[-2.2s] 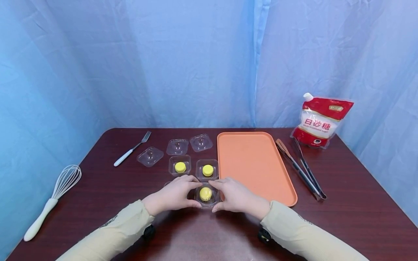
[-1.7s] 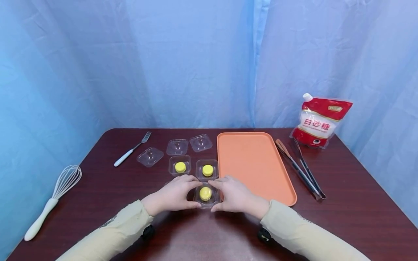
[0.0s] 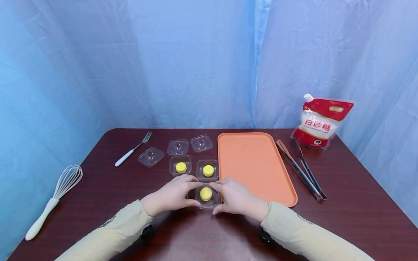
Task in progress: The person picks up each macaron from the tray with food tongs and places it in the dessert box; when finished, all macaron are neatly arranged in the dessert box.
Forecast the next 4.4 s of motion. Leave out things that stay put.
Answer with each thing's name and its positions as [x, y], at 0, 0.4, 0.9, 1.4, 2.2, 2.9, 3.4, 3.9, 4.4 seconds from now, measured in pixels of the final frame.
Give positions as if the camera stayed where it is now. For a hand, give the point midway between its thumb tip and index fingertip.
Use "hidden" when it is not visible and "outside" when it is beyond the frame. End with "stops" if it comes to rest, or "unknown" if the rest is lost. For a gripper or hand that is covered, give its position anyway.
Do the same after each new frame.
left hand: [205, 193] [196, 182] [182, 173] [168, 166] [161, 160] stops

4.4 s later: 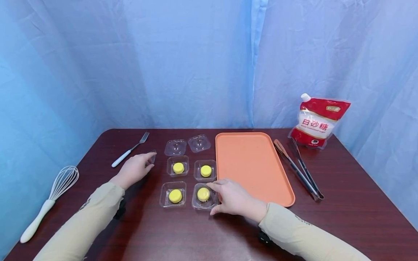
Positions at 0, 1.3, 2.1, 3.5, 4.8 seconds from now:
clear plastic domed lid: [148, 158] [149, 166] [161, 177] [174, 189] [173, 191]
left hand: [159, 159] [150, 157] [160, 166] [177, 175] [174, 191]
right hand: [212, 197] [211, 196] [202, 187] [187, 190] [180, 192]

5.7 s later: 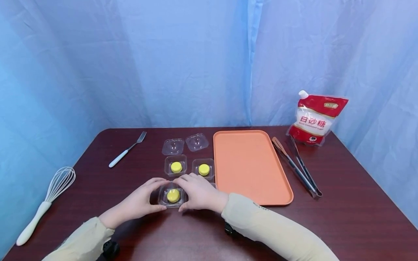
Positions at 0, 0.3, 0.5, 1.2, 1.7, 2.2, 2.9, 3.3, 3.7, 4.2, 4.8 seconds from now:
clear plastic domed lid: [173, 146] [173, 146] [173, 146] [173, 146] [173, 146] [173, 146] [173, 146] [173, 146] [173, 147] [168, 145] [163, 147]
left hand: [173, 194] [171, 194] [171, 194] [171, 195] [171, 196] [166, 178] [164, 156] [166, 152] [171, 152] [173, 155] [168, 157]

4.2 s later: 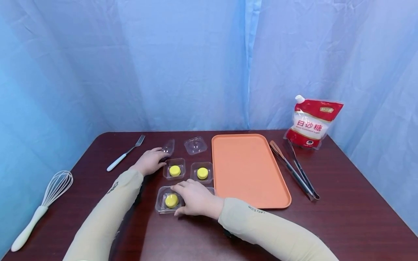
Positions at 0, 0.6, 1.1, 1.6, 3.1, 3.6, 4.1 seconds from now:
clear plastic domed lid: [167, 149] [162, 151] [157, 153] [149, 155] [174, 168] [175, 174] [175, 174]
left hand: [172, 159] [167, 160] [160, 156] [149, 150] [169, 159] [175, 165] [176, 165]
right hand: [177, 199] [177, 199] [176, 199] [176, 199] [183, 174] [186, 176] [186, 178]

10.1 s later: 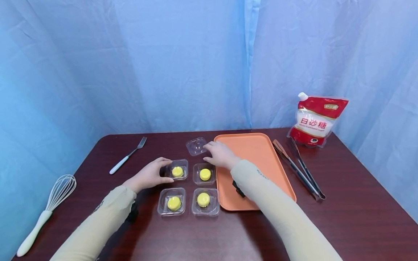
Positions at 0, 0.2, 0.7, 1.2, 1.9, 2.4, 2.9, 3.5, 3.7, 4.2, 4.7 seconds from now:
clear plastic domed lid: [197, 146] [197, 146] [197, 147] [200, 148] [198, 149] [201, 148] [199, 153] [200, 163] stops
right hand: [207, 153] [206, 152] [204, 152] [206, 153] [204, 147] [209, 143] [209, 146] [207, 153] stops

